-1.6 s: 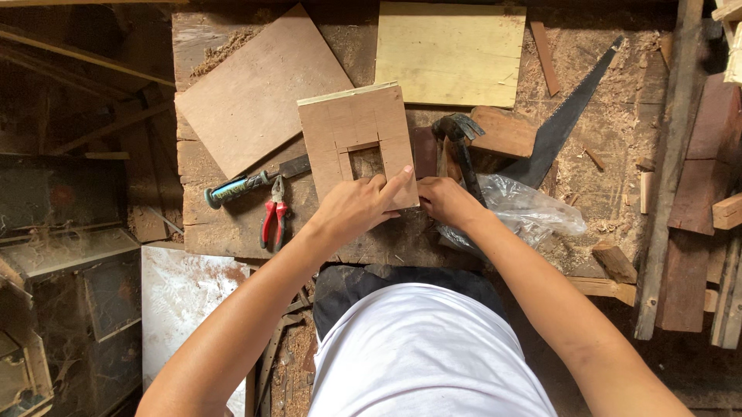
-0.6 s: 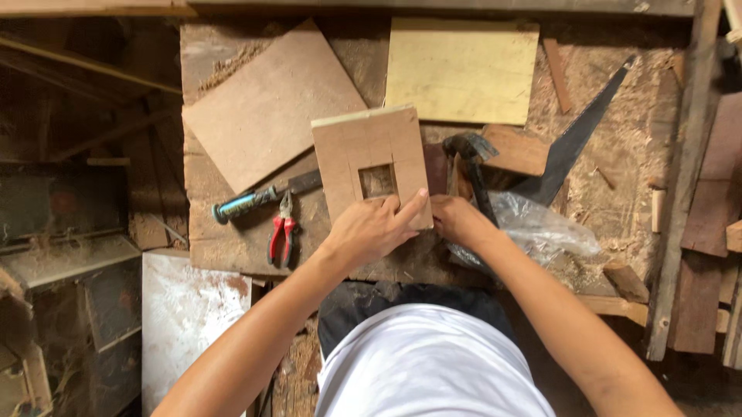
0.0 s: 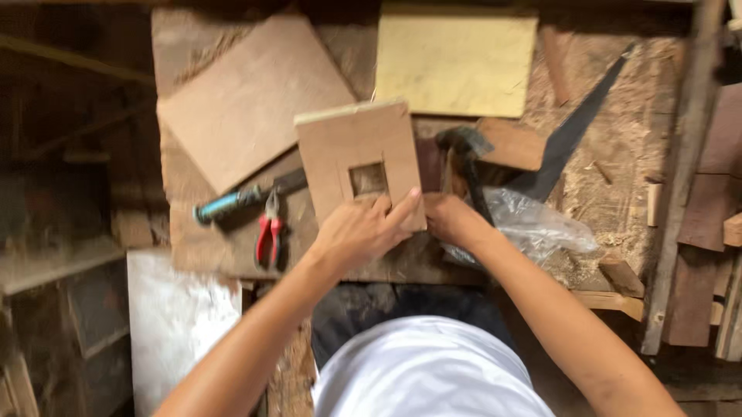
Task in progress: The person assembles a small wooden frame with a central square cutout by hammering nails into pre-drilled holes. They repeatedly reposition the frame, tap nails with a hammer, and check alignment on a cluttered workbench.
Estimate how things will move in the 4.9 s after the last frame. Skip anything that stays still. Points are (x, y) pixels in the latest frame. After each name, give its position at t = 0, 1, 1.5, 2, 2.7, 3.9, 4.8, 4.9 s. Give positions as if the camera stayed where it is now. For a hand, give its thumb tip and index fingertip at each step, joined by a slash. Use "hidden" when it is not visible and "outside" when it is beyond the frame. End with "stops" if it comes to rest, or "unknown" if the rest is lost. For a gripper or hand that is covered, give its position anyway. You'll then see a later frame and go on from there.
plywood frame with square cutout: (361, 171) (360, 172) (335, 172) (349, 164) (354, 168) (369, 167) (364, 162) (365, 163)
left hand: (408, 236)/(418, 188) (406, 237)/(411, 189) (391, 231)/(396, 181) (394, 229)/(400, 181) (399, 232)/(404, 186) (337, 232)/(339, 215) (339, 220)/(354, 228) (338, 221)/(353, 229)
right hand: (428, 217)/(418, 209) (440, 214)/(437, 206) (415, 195)/(410, 186) (428, 203)/(426, 196) (410, 231)/(404, 209) (417, 227)/(406, 210) stops

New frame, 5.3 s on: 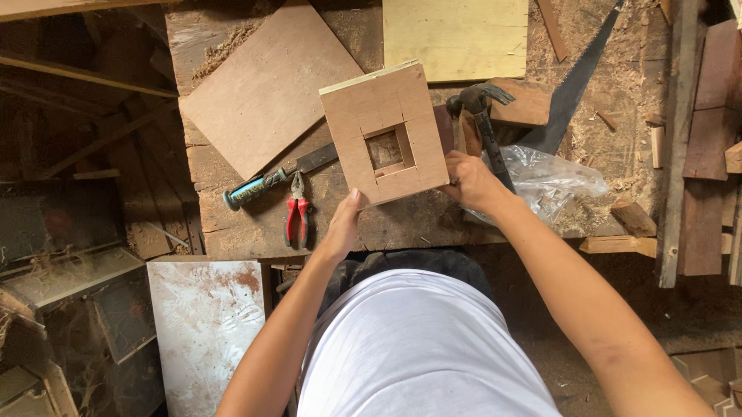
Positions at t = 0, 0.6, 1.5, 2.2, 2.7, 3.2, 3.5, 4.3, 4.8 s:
left hand: (352, 191)/(361, 190) (356, 194)/(373, 198) (357, 195)/(371, 205) (366, 194)/(374, 197) (365, 196)/(373, 193) (373, 193)/(318, 143) (394, 199)/(395, 170) (396, 197)/(401, 187) (397, 195)/(396, 192)
right hand: (441, 189)/(431, 173) (440, 188)/(431, 173) (440, 188)/(431, 172) (433, 193)/(435, 165) (430, 175)/(428, 180) stops

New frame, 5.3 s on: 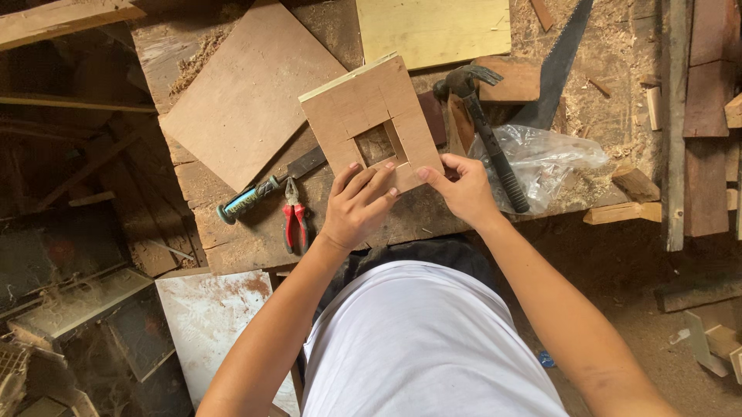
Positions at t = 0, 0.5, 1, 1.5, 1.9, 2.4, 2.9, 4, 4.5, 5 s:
left hand: (394, 196)/(392, 193) (390, 197)/(392, 192) (393, 200)/(389, 195) (386, 209)/(392, 166) (374, 216)/(368, 187) (375, 210)/(360, 199) (377, 209)/(344, 192) (396, 207)/(393, 185) (395, 193)/(396, 185) (401, 194)/(394, 186)

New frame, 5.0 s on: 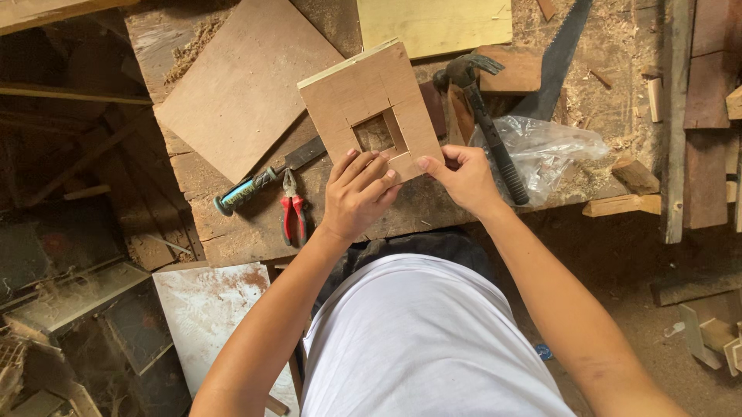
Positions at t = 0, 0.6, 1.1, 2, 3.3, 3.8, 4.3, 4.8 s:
right hand: (423, 162)/(425, 166) (422, 162)/(424, 164) (456, 144)/(454, 128) (413, 181)/(410, 171) (406, 182)/(404, 176) (406, 185)/(402, 178) stops

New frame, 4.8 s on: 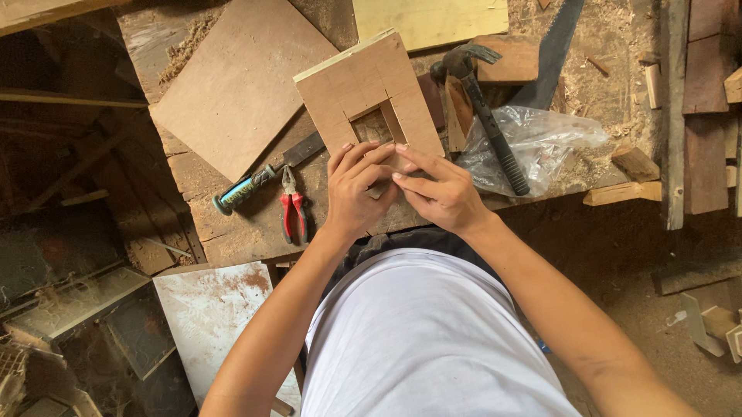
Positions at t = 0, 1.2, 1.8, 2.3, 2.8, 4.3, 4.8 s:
black claw hammer: (478, 101) (480, 103) (481, 118) (474, 204) (472, 203) (483, 202) (483, 203)
right hand: (404, 185)/(397, 175) (476, 128)/(498, 111) (481, 157)/(493, 145) (480, 222)/(493, 201) (480, 219)/(489, 198) (486, 220)/(501, 199) (486, 223)/(500, 203)

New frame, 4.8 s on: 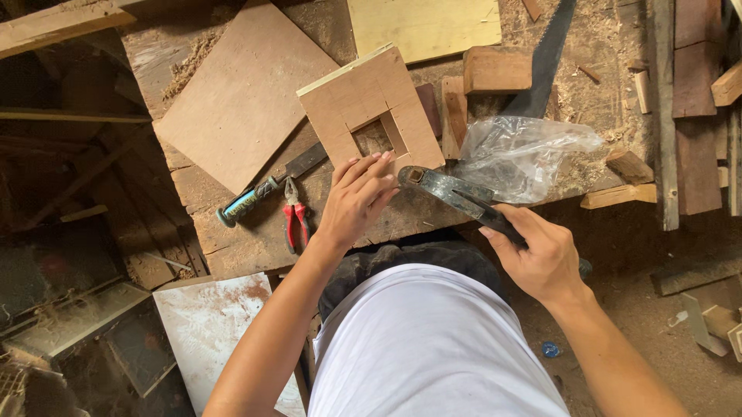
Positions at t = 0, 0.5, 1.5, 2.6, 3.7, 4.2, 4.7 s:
black claw hammer: (479, 210) (481, 211) (462, 219) (482, 220) (493, 206) (457, 227) (463, 239)
right hand: (483, 229)/(496, 209) (486, 230)/(499, 208) (476, 240)/(484, 214) (488, 236)/(501, 213) (493, 223)/(509, 200) (477, 247)/(480, 218) (477, 244)/(485, 215)

